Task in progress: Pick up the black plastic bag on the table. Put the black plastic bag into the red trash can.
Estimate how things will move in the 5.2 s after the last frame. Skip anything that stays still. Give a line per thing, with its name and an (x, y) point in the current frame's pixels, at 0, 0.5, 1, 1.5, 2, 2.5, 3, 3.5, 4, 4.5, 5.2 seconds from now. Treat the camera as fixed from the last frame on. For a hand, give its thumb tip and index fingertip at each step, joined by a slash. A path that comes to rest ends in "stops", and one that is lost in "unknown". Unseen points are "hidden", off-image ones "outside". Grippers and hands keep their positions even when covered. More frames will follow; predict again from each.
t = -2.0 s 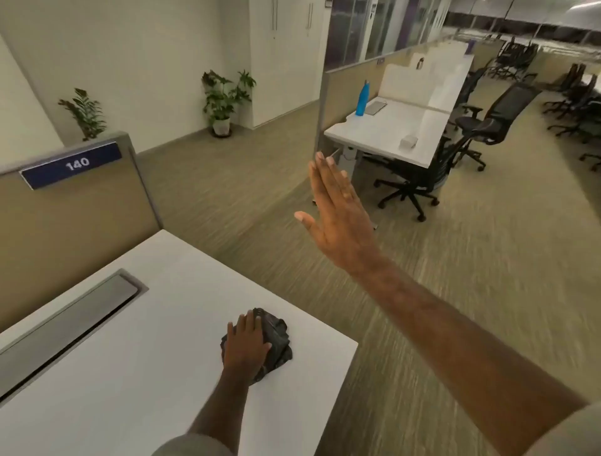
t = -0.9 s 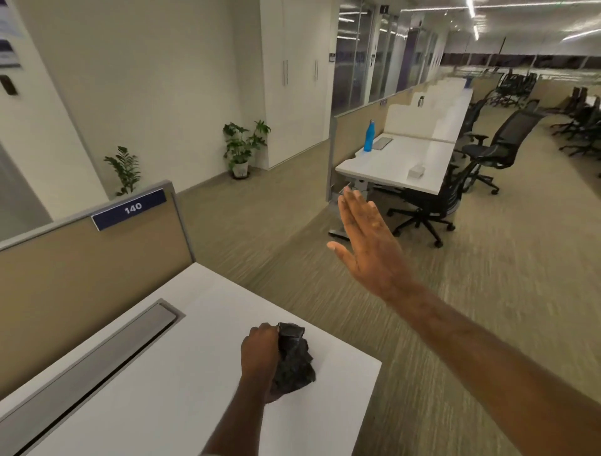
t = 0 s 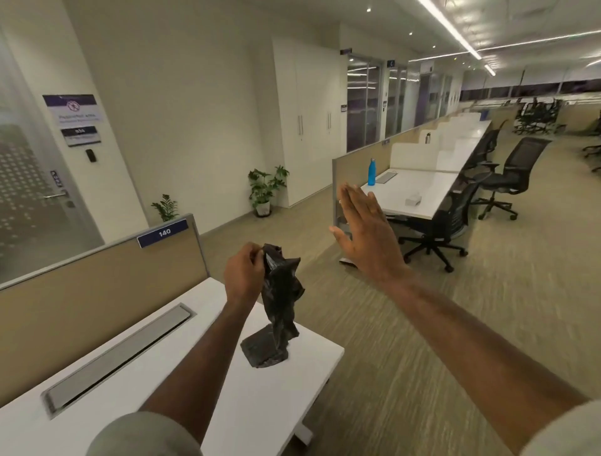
crumpled black plastic bag: (281, 293) (343, 283) (400, 348) (424, 415) outside outside outside outside outside outside outside
left hand: (260, 251)/(263, 253) (290, 209)/(300, 208) (322, 292)/(326, 297) (362, 413)/(363, 425) outside outside outside outside outside outside outside
right hand: (330, 229)/(344, 186) (380, 316)/(369, 288) (452, 311)/(441, 307) (431, 360)/(430, 360) outside outside outside outside outside outside outside

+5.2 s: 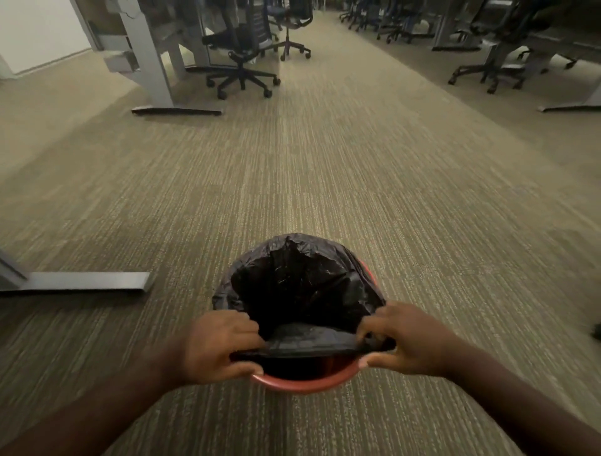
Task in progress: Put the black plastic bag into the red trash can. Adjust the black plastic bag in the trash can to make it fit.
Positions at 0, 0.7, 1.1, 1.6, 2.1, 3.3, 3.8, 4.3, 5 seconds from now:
crumpled black plastic bag: (300, 296) (305, 309) (308, 308) (308, 316) (312, 341) (309, 352) (304, 356) (309, 354) (312, 347)
red trash can: (300, 329) (300, 329) (300, 329) (309, 323) (313, 347) (307, 354) stops
left hand: (263, 366)/(261, 350) (253, 380)/(249, 382) (202, 300)/(221, 319) (234, 313)/(237, 314) (232, 340)/(242, 339) (295, 351)/(290, 344) unknown
right hand: (358, 364)/(360, 343) (369, 361)/(361, 348) (377, 261)/(370, 272) (350, 243)/(351, 254) (348, 263)/(350, 275) (308, 343)/(315, 336) (329, 395)/(334, 369) (319, 317)/(325, 317) (336, 268)/(340, 266)

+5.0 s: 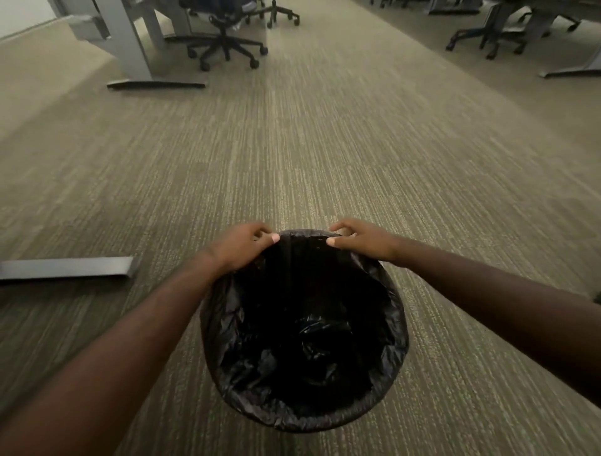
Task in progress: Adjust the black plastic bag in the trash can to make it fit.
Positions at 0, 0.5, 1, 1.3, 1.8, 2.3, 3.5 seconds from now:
crumpled black plastic bag: (305, 329) (305, 328) (307, 327) (299, 321) (192, 271) (111, 262) (110, 244)
red trash can: (305, 334) (304, 334) (307, 333) (297, 327) (189, 282) (110, 272) (121, 267)
left hand: (275, 238)/(270, 243) (222, 294)/(219, 299) (216, 305)/(207, 321) (200, 313)/(198, 326) (97, 291)/(100, 298) (11, 295)/(11, 312) (14, 256)/(21, 273)
right hand: (329, 244)/(334, 241) (372, 276)/(367, 263) (387, 310)/(391, 316) (378, 300)/(373, 299) (267, 243)/(266, 241) (189, 221)/(190, 226) (162, 184)/(174, 192)

